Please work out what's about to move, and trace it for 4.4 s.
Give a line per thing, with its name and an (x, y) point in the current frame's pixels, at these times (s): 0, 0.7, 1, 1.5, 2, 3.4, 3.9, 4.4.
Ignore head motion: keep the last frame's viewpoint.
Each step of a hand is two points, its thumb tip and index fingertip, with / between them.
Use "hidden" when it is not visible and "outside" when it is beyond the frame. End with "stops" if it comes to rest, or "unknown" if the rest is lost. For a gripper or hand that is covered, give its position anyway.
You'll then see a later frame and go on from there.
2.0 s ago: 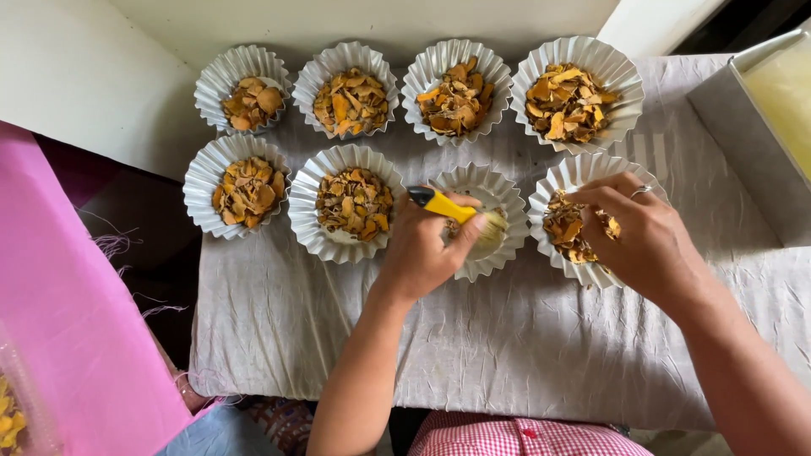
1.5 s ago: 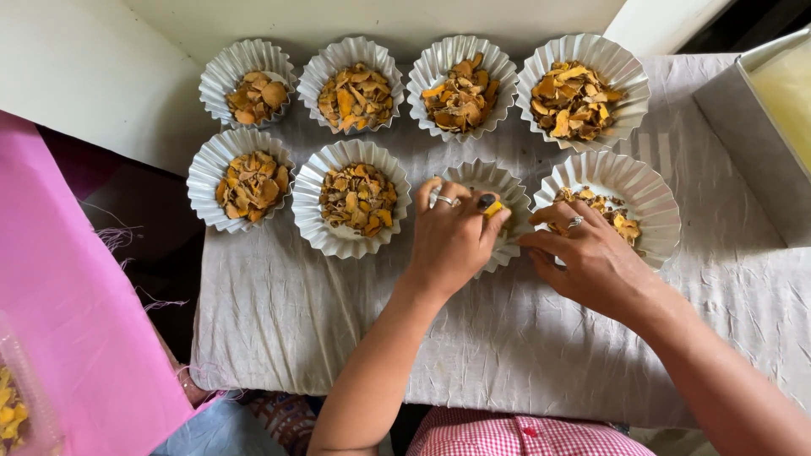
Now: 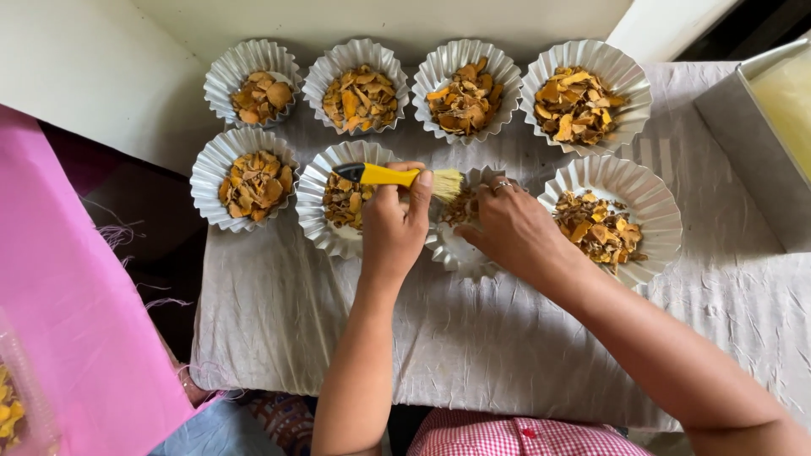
yellow-handled brush: (398, 177) (378, 174) (375, 174) (369, 174) (379, 176) (357, 213) (306, 220) (343, 119)
fluted metal tin: (474, 224) (474, 224) (474, 224) (474, 224) (474, 224) hidden hidden outside
left hand: (425, 172)/(424, 168) (407, 167)/(407, 168) (403, 167)/(405, 168) (397, 167)/(399, 167) (409, 175)/(417, 168) (383, 192)/(382, 181) (337, 188)/(336, 176) (336, 141)/(320, 121)
right hand: (461, 237)/(485, 199) (446, 215)/(453, 206) (449, 217)/(449, 213) (448, 221)/(448, 216) (522, 197)/(518, 186) unknown

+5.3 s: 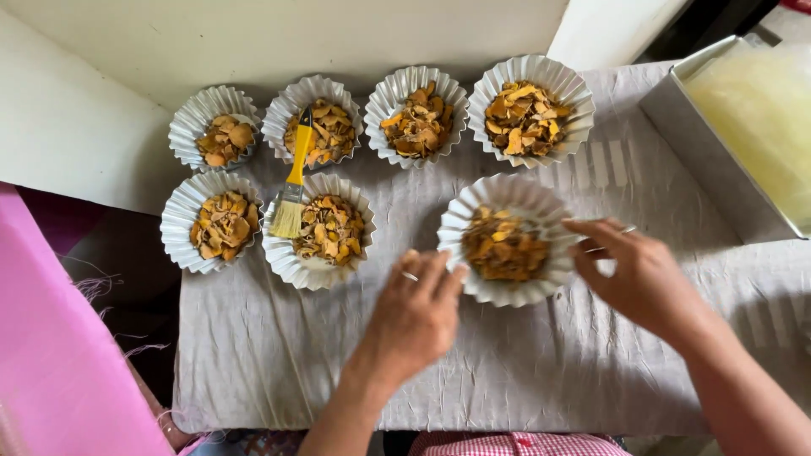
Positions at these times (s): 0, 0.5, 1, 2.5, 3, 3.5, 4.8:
fluted metal tin: (508, 239) (455, 240) (447, 230) stops
clear zip bag: hidden hidden hidden (539, 253) (515, 230) (511, 177) (493, 189)
bunch of dried orange-brown slices: (504, 246) (453, 248) (446, 239) (441, 248) stops
left hand: (451, 294)/(459, 260) (476, 305)/(462, 285) (481, 294)/(461, 267) (536, 289)/(530, 257) (495, 245)/(504, 224) (450, 258)/(452, 209) (451, 198)/(457, 181)
right hand: (577, 254)/(568, 222) (759, 166)/(785, 154) unknown

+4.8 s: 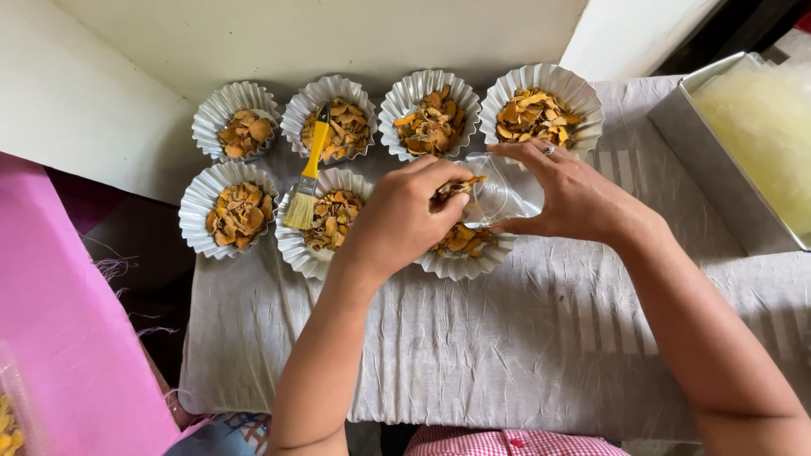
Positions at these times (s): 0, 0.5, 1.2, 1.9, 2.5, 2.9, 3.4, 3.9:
clear zip bag: (504, 190) (508, 185) (516, 190) (509, 193) (501, 193) (491, 200) (500, 187) (506, 183)
bunch of dried orange-brown slices: (461, 237) (461, 237) (461, 237) (460, 226) (451, 225) (443, 213) (458, 233) hidden
left hand: (464, 195)/(471, 179) (460, 187)/(493, 165) (438, 246)/(444, 209) (440, 242)/(440, 214) (436, 222)/(441, 211) (438, 210)/(442, 201) (471, 164)/(478, 163) (510, 219)/(515, 167)
right hand: (498, 240)/(494, 151) (502, 233)/(499, 140) (511, 241)/(507, 151) (510, 247)/(503, 160) (505, 246)/(497, 159) (501, 251)/(488, 164) (489, 246)/(491, 154) (496, 236)/(498, 133)

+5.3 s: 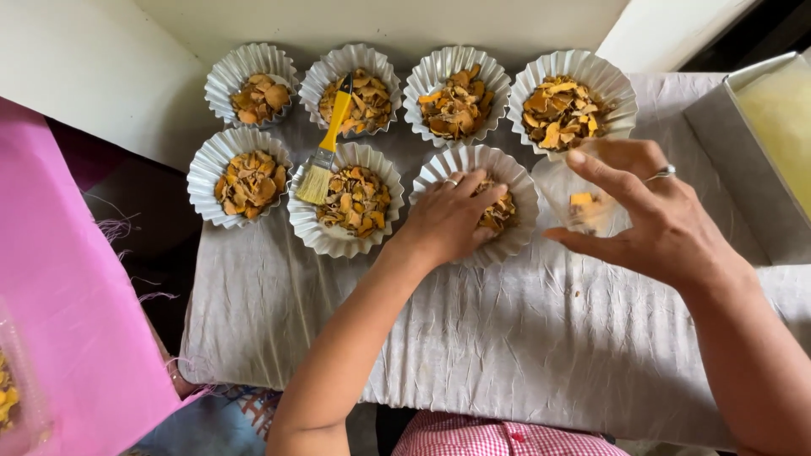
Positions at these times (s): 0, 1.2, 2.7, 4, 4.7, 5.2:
clear zip bag: (580, 198) (538, 195) (565, 179) (553, 184) (558, 185) (563, 183)
bunch of dried orange-brown slices: (488, 206) (495, 187) (559, 174) (550, 182) (555, 183) (561, 178)
left hand: (490, 235)/(501, 187) (496, 208)/(516, 176) (508, 228)/(512, 198) (481, 188)/(487, 175) (484, 192)/(492, 160) (458, 221)/(472, 203)
right hand: (558, 244)/(576, 158) (512, 244)/(535, 164) (539, 229)/(575, 125) (528, 241)/(547, 132) (532, 234)/(556, 163) (537, 232)/(558, 142)

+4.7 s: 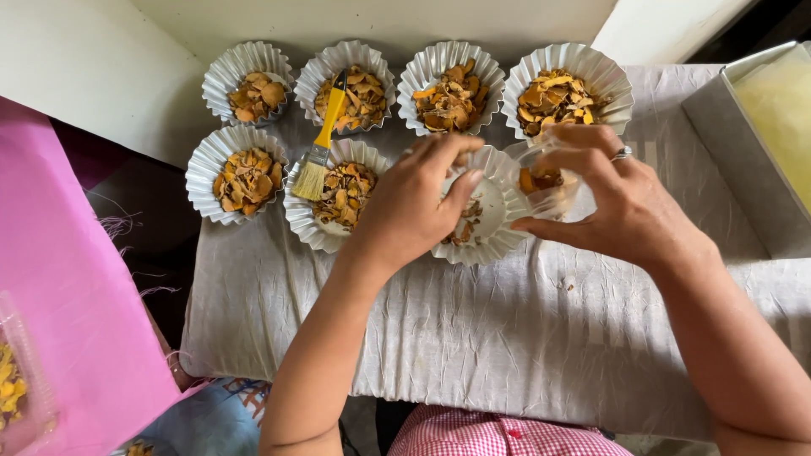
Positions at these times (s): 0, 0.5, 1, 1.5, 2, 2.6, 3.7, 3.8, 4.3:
bunch of dried orange-brown slices: (542, 179) (548, 173) (550, 174) (544, 178) (526, 183) (542, 178) (542, 179) (540, 179) (533, 185)
left hand: (472, 187)/(480, 156) (452, 217)/(466, 199) (461, 217)/(469, 191) (461, 207)/(461, 210) (529, 189)/(523, 165) (430, 235)/(452, 211) (447, 223)/(467, 214) (451, 215)/(466, 207) (517, 182)/(528, 169)
right hand: (522, 230)/(544, 159) (526, 227)/(544, 137) (528, 230)/(544, 137) (523, 232)/(540, 140) (517, 240)/(553, 130) (525, 231)/(538, 151) (526, 233)/(538, 147) (524, 234)/(539, 142) (518, 245)/(536, 134)

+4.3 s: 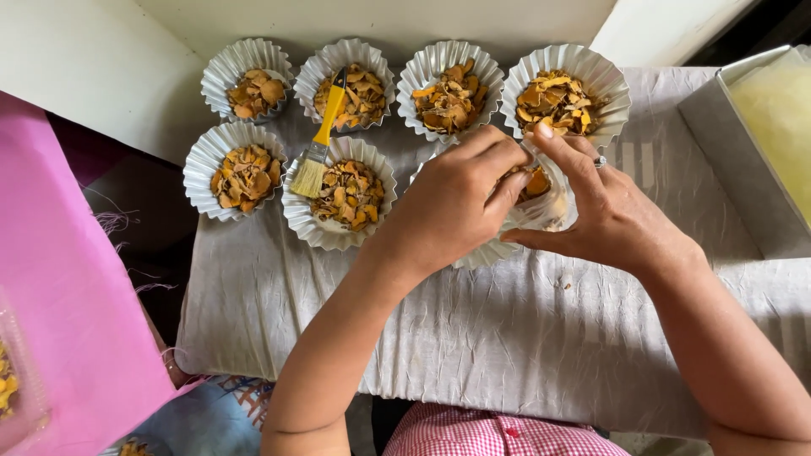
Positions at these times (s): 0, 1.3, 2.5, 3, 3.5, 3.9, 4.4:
clear zip bag: (540, 190) (549, 174) (532, 187) (539, 179) (541, 182) (539, 182) (553, 174)
bunch of dried orange-brown slices: (532, 184) (545, 171) (522, 181) (530, 175) (531, 178) (529, 178) (543, 176)
left hand: (516, 180)/(527, 167) (442, 209)/(472, 198) (493, 180)/(501, 176) (465, 207)/(444, 190) (439, 218)/(454, 208) (466, 188)/(463, 191) (477, 185)/(478, 146)
right hand: (517, 243)/(536, 133) (536, 230)/(571, 119) (513, 241)/(530, 129) (522, 237)/(544, 127) (521, 236)/(543, 129) (519, 240)/(538, 126) (527, 236)/(571, 135)

